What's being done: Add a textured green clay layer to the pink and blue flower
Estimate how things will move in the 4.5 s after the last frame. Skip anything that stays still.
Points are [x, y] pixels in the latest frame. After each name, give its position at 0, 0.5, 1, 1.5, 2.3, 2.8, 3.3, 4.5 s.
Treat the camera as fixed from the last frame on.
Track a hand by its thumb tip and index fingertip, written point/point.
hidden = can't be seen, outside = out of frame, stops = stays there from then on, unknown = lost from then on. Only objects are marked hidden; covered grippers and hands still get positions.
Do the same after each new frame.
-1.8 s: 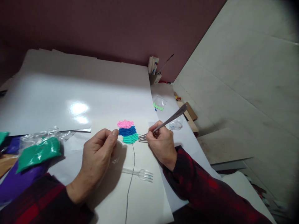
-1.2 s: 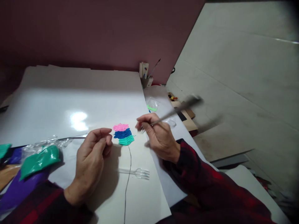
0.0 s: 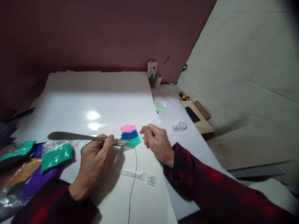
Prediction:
left hand: [114, 136]/[116, 146] [112, 137]/[112, 147] [116, 139]/[114, 148] [115, 140]/[114, 149] [111, 140]/[108, 150] [114, 139]/[113, 149] [116, 138]/[115, 149] [109, 139]/[107, 149]

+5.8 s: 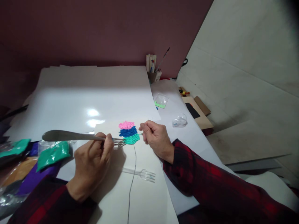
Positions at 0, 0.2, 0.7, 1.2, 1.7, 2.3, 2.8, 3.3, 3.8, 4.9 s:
metal fork: [88, 138] [86, 137] [75, 142] [93, 141] [96, 141] [91, 139] [94, 141] [100, 141] [102, 138] [87, 155]
left hand: [108, 138]/[109, 147] [107, 138]/[108, 147] [103, 137]/[102, 149] [115, 141]/[113, 152] [117, 141]/[114, 151] [111, 140]/[109, 150] [115, 140]/[113, 150] [118, 140]/[115, 148] [115, 138]/[112, 149] [122, 148]/[127, 150]
right hand: [142, 124]/[141, 132] [142, 125]/[141, 132] [142, 124]/[140, 132] [142, 124]/[140, 132] [141, 124]/[140, 132] [142, 124]/[140, 132] [142, 124]/[140, 132] [142, 124]/[140, 132] [142, 124]/[140, 132] [134, 139]/[130, 145]

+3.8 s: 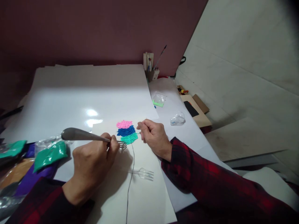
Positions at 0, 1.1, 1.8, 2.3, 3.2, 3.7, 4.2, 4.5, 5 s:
metal fork: [96, 138] [90, 150] [159, 108] [156, 108] [157, 111] stops
left hand: [112, 138]/[109, 148] [119, 147]/[124, 149] [105, 138]/[103, 130] [108, 137]/[113, 135] [112, 137]/[112, 133] [114, 138]/[111, 135] [113, 139]/[111, 136] [116, 140]/[116, 141] [121, 145]/[122, 149]
right hand: [139, 123]/[138, 131] [131, 138]/[128, 144] [165, 114]/[161, 109] [156, 113]/[160, 114] [148, 116]/[151, 117] [145, 120]/[146, 122] [141, 123]/[142, 126] [141, 124]/[141, 127] [127, 159]/[124, 147]

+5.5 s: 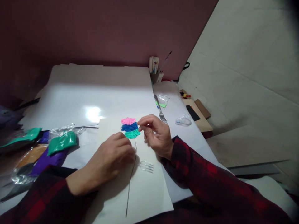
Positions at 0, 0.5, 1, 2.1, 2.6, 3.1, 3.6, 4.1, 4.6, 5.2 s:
clear plastic fork: [136, 163] [133, 143] [126, 129] [115, 129] [117, 129] [117, 128] [116, 128] [115, 127] [114, 127] [109, 127]
left hand: [130, 151]/[132, 157] [122, 144]/[127, 148] [117, 139]/[107, 115] [124, 132]/[122, 133] [125, 132]/[124, 132] [123, 131]/[123, 132] [122, 131]/[121, 131] [120, 131]/[120, 131] [119, 131]/[119, 132] [118, 130]/[118, 129]
right hand: [143, 126]/[139, 126] [139, 127]/[138, 135] [136, 134]/[135, 140] [139, 123]/[138, 129] stops

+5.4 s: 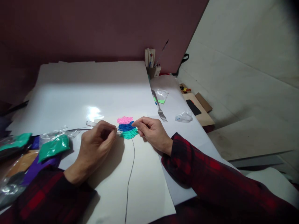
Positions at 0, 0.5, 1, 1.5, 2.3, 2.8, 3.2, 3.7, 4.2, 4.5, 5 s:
clear plastic fork: [106, 129] [108, 130] [109, 130] [108, 131] [100, 129] [99, 129] [105, 131] [106, 131] [103, 130] [106, 131] [103, 133]

